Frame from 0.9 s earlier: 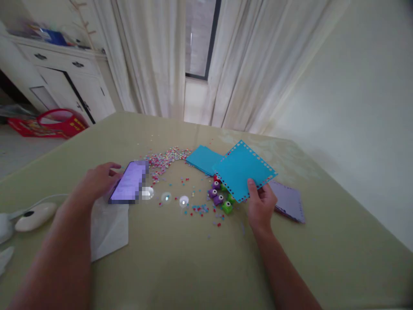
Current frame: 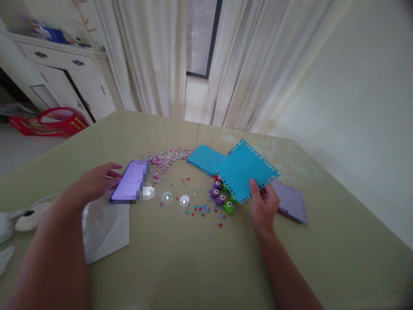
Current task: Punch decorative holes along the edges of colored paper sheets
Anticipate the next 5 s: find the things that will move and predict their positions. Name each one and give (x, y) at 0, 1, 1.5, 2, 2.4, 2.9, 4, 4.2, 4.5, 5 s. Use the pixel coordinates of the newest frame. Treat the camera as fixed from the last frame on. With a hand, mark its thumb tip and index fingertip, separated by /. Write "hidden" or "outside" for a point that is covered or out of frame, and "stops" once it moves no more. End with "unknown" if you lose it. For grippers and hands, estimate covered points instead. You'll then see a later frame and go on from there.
blue punched paper sheet: (247, 171) (247, 170) (247, 170) (246, 171) (246, 171) (246, 171) (246, 171) (246, 170) (233, 171) (206, 159)
left hand: (127, 178)/(126, 170) (132, 189)/(136, 167) unknown
right hand: (251, 180)/(251, 182) (251, 180)/(250, 183) (251, 179)/(251, 184) (251, 180)/(250, 183) (251, 180)/(250, 183) (250, 180)/(250, 183) (251, 180)/(250, 183) (251, 179)/(250, 183) (246, 180)/(242, 178) (239, 184)/(235, 187)

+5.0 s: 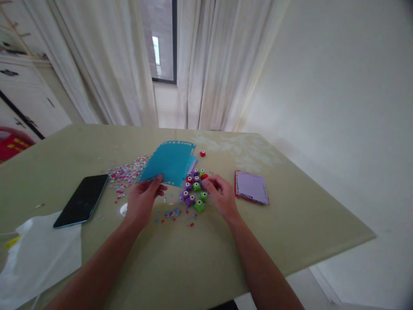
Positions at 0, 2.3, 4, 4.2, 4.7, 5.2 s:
blue punched paper sheet: (169, 164) (134, 157) hidden (164, 178) stops
purple craft punch: (190, 201) (189, 192) stops
left hand: (166, 177)/(163, 184) (150, 171)/(147, 178) unknown
right hand: (203, 182)/(201, 185) (186, 192)/(189, 186) (185, 195)/(190, 196) (187, 194)/(190, 198) (191, 189)/(192, 196) (193, 187)/(193, 197)

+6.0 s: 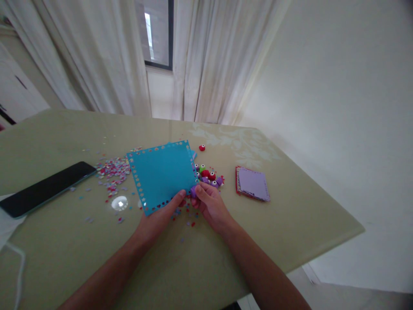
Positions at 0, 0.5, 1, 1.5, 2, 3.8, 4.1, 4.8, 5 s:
blue punched paper sheet: (162, 176) (163, 176) (164, 178) (165, 179) (154, 171) (276, 165) (266, 170) (254, 171) (254, 171)
purple craft punch: (194, 191) (195, 191) (195, 192) (196, 192) (194, 199) (188, 199) stops
left hand: (185, 191)/(181, 195) (184, 191)/(178, 187) (185, 193)/(181, 190) (186, 193)/(180, 191) (178, 187)/(174, 196) (233, 210)/(231, 204) (249, 181)/(240, 175) (250, 166)/(244, 167) (250, 167)/(245, 168)
right hand: (195, 187)/(193, 194) (198, 185)/(196, 196) (194, 187)/(193, 197) (194, 188)/(196, 197) (186, 202)/(186, 194) (283, 171)/(277, 178) (279, 172)/(272, 176) (261, 173)/(260, 176) (261, 173)/(261, 176)

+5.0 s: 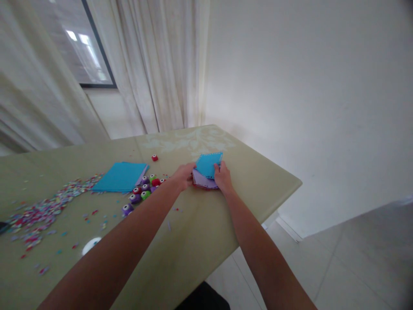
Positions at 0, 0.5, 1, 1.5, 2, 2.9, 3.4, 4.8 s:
blue punched paper sheet: (209, 164) (217, 159) (210, 159) (202, 158) hidden hidden hidden hidden
stack of punched colored sheets: (205, 180) (202, 176) (200, 178) (201, 172) stops
left hand: (199, 162)/(198, 165) (200, 173)/(197, 170) (191, 185)/(188, 177) (192, 181)/(186, 167) (192, 183)/(187, 176) (192, 185)/(189, 179) stops
right hand: (215, 164)/(216, 167) (227, 162)/(225, 162) (216, 163)/(213, 161) (202, 172)/(208, 162) (198, 180)/(205, 164) (212, 166)/(208, 174) (210, 167)/(204, 170) (196, 179)/(199, 171)

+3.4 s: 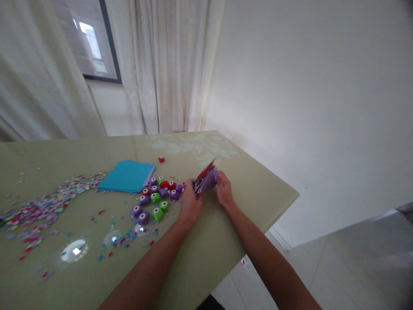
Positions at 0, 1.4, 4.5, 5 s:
stack of punched colored sheets: (206, 179) (207, 180) (222, 187) (221, 186)
left hand: (200, 189)/(198, 184) (198, 190)/(199, 182) (214, 179)/(213, 192) (214, 179)/(214, 192)
right hand: (220, 174)/(212, 176) (205, 185)/(207, 177) unknown

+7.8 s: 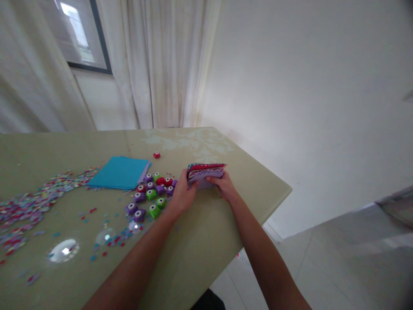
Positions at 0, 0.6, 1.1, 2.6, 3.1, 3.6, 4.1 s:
blue punched paper sheet: (205, 166) hidden hidden (215, 180) (217, 185) (212, 186) (208, 188)
stack of punched colored sheets: (206, 175) (206, 175) (206, 176) (213, 189) (214, 193) (205, 200) (203, 202)
left hand: (198, 181)/(197, 172) (196, 182)/(197, 172) (196, 182)/(200, 175) (205, 187)/(215, 182) (210, 189)/(215, 187) (206, 187)/(214, 175) (197, 204)/(203, 199)
right hand: (205, 179)/(207, 170) (205, 180)/(207, 172) (205, 180)/(206, 174) (217, 175)/(209, 176) (217, 188)/(213, 180) (209, 187)/(205, 180) (203, 189)/(201, 181)

